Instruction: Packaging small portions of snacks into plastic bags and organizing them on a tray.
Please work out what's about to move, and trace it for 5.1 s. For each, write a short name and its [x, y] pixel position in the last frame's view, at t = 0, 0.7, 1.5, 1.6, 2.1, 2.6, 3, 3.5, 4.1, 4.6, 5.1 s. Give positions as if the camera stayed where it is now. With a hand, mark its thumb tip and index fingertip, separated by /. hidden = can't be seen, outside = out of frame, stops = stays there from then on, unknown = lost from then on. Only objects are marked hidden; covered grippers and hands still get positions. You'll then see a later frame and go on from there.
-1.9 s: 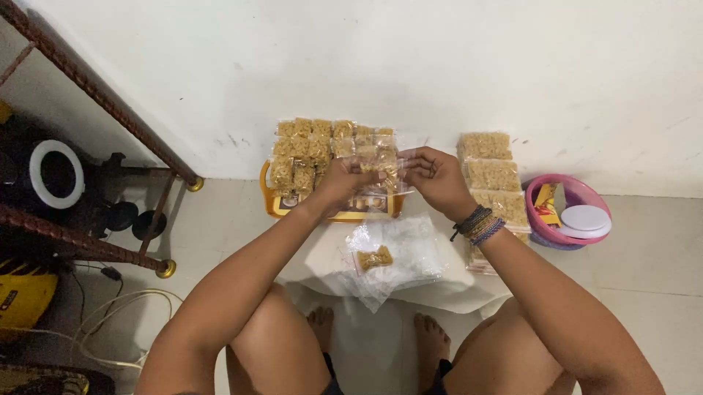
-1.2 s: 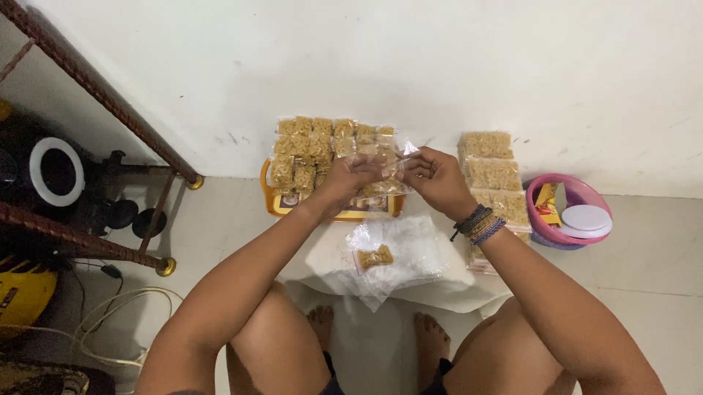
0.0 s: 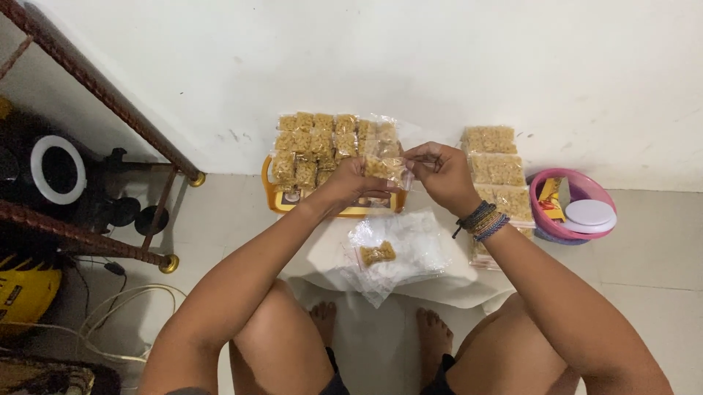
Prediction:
clear zip bag of snack packets: [384, 157] [386, 157] [371, 128] [367, 121] [349, 126] [354, 129] [360, 135] [353, 127] [360, 131] [364, 133] [368, 141]
small golden snack packet: hidden hidden hidden hidden hidden hidden hidden [367, 178] [414, 159] [437, 148] [432, 147]
left hand: [391, 188]/[386, 174] [383, 173]/[381, 167] [365, 147]/[360, 140] [361, 142]/[354, 134] [351, 140]/[346, 130] [348, 141]/[347, 131] [352, 145]/[353, 135] [342, 138]/[342, 130] [344, 141]/[343, 132] [348, 142]/[346, 131] [357, 140]/[358, 134]
right hand: [409, 165]/[404, 155] [412, 167]/[406, 153] [422, 147]/[430, 127] [416, 154]/[420, 134] [342, 207]/[341, 197] [338, 201]/[341, 200] [345, 205]/[346, 199] [366, 184]/[368, 172] [413, 152]/[431, 154] [429, 147]/[439, 144] [434, 138]/[439, 144]

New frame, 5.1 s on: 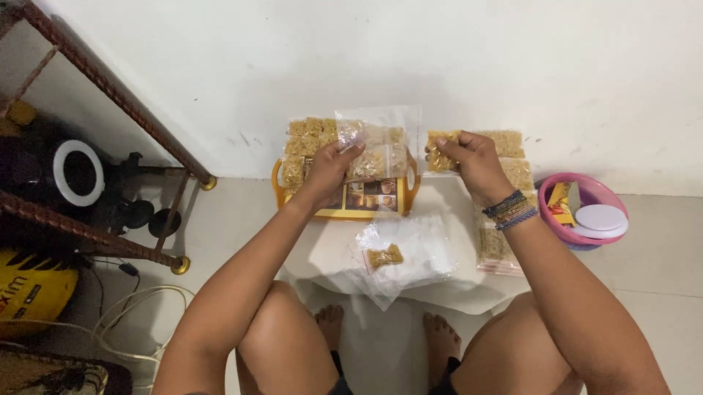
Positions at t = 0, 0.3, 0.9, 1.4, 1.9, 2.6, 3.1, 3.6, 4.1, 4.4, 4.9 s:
clear zip bag of snack packets: [377, 147] [376, 154] [377, 156] [376, 160] [378, 163] [382, 176] stops
small golden snack packet: [442, 154] [440, 150] [433, 153] [416, 150] [411, 152] [388, 164] [382, 169] [384, 166] hidden hidden hidden
left hand: [366, 146]/[367, 140] [364, 148]/[365, 141] [368, 148]/[368, 138] [365, 155]/[369, 153] [365, 157]/[371, 167] [370, 154]/[375, 171] [395, 135]/[392, 164] [390, 138]/[390, 161] [386, 166]/[373, 182] [379, 158]/[369, 176] [393, 174]/[366, 184]
right hand: [443, 144]/[448, 151] [444, 138]/[445, 151] [434, 151]/[438, 144] [440, 153]/[436, 136] [435, 155]/[432, 143] [411, 172]/[408, 157] [432, 140]/[398, 157] [434, 139]/[403, 155] [420, 156]/[399, 162] [415, 169]/[404, 164] [412, 173]/[400, 162]

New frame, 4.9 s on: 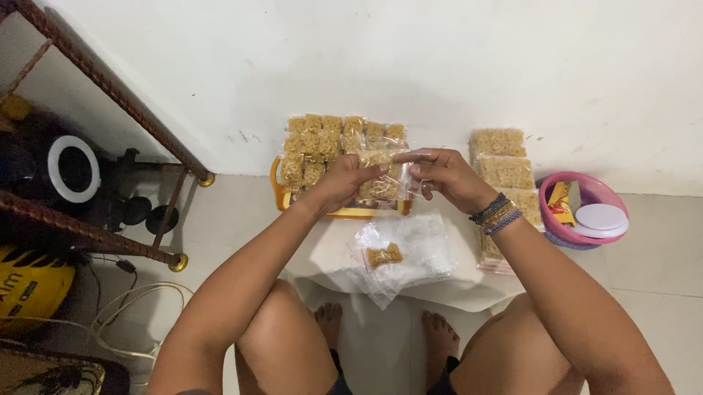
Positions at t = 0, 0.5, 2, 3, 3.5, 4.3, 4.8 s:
clear zip bag of snack packets: [383, 177] [384, 175] [357, 137] [366, 138] [364, 138] [366, 152] [369, 141]
small golden snack packet: hidden hidden hidden hidden [355, 189] [432, 127] [440, 139]
left hand: [393, 170]/[367, 180] [388, 173]/[375, 175] [337, 133]/[333, 145] [351, 135]/[344, 150] [346, 137]/[339, 150] [357, 144]/[345, 156] [353, 127]/[343, 142]
right hand: [413, 169]/[401, 158] [414, 173]/[404, 160] [335, 192]/[336, 192] [319, 183]/[321, 182] [349, 182]/[352, 182] [432, 126]/[443, 117] [436, 129]/[449, 125]

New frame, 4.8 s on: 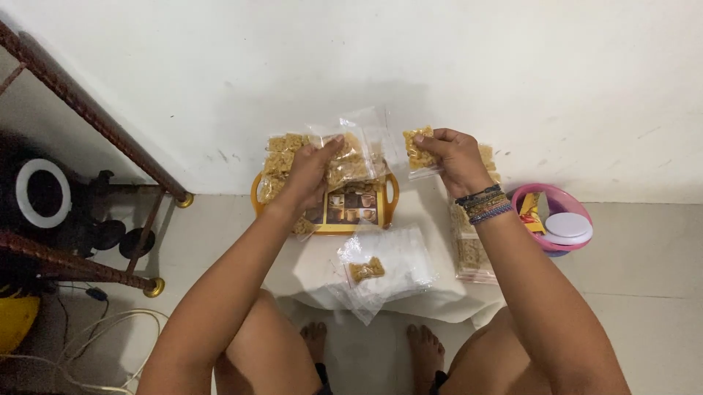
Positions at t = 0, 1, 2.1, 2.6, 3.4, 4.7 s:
clear zip bag of snack packets: [353, 154] [358, 169] [363, 171] [362, 172] [366, 173] [372, 183]
small golden snack packet: [420, 150] [429, 150] [434, 155] [434, 160] [430, 162] [396, 167]
left hand: [338, 141]/[328, 154] [352, 155]/[344, 169] [356, 161]/[348, 173] [354, 161]/[347, 173] [358, 161]/[355, 166] [363, 158]/[368, 168]
right hand: [416, 141]/[427, 137] [423, 148]/[442, 149] [432, 146]/[437, 142] [434, 142]/[432, 143] [431, 160]/[441, 149] [417, 170]/[412, 153]

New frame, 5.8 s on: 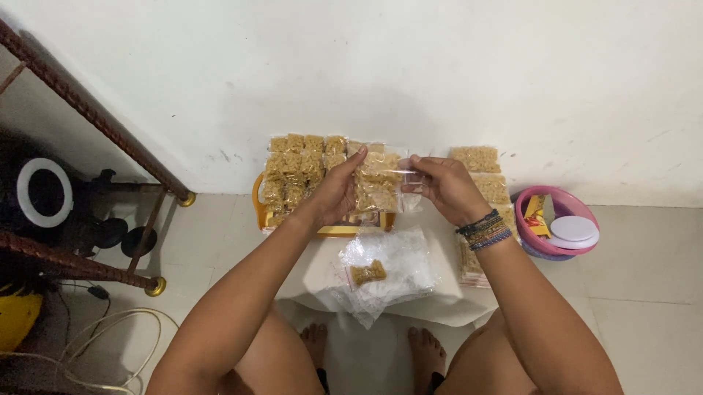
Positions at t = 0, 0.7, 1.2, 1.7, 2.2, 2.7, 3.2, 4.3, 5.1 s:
left hand: [367, 146]/[376, 156] [376, 174]/[372, 175] [373, 168]/[371, 178] [381, 164]/[368, 181] [378, 159]/[364, 184] [379, 171]/[354, 187] [379, 165]/[358, 181] stops
right hand: [417, 158]/[405, 163] [414, 165]/[403, 159] [411, 167]/[400, 163] [406, 176]/[398, 169] [404, 177]/[396, 168] [405, 180]/[395, 167] [408, 175]/[397, 163] [409, 176]/[408, 172] [407, 180]/[408, 177]

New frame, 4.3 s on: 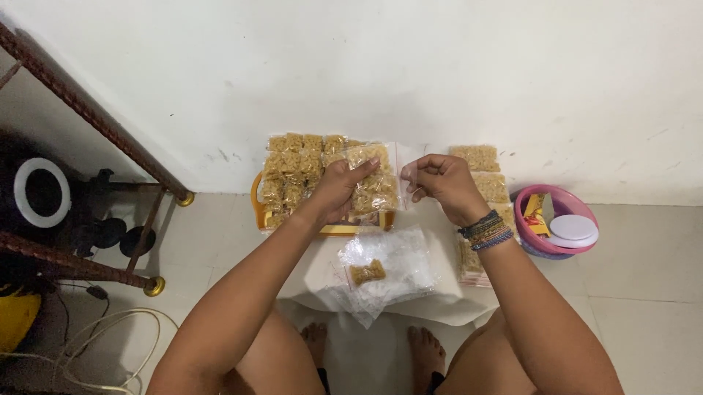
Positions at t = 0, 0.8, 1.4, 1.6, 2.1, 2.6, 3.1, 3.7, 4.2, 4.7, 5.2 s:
clear zip bag of snack packets: [377, 178] [379, 179] [378, 179] [379, 180] [380, 180] [379, 180] [376, 175] [381, 163] [386, 164] [392, 158] [405, 197]
left hand: [372, 164]/[367, 176] [378, 163]/[363, 179] [375, 169]/[364, 178] [377, 167]/[369, 176] [375, 168]/[371, 176] [379, 187]/[370, 178] [378, 168]/[367, 175] [368, 160]/[360, 171] [379, 167]/[371, 173] [368, 147]/[374, 153] [398, 203]/[392, 169]
right hand: [409, 175]/[407, 171] [406, 179]/[407, 176] [408, 176]/[406, 172] [408, 178]/[406, 173] [411, 176]/[409, 169] [409, 176]/[408, 170] [425, 152]/[417, 162] [399, 158]/[391, 161] [407, 156]/[405, 157] [404, 153]/[407, 152] [416, 188]/[412, 185]

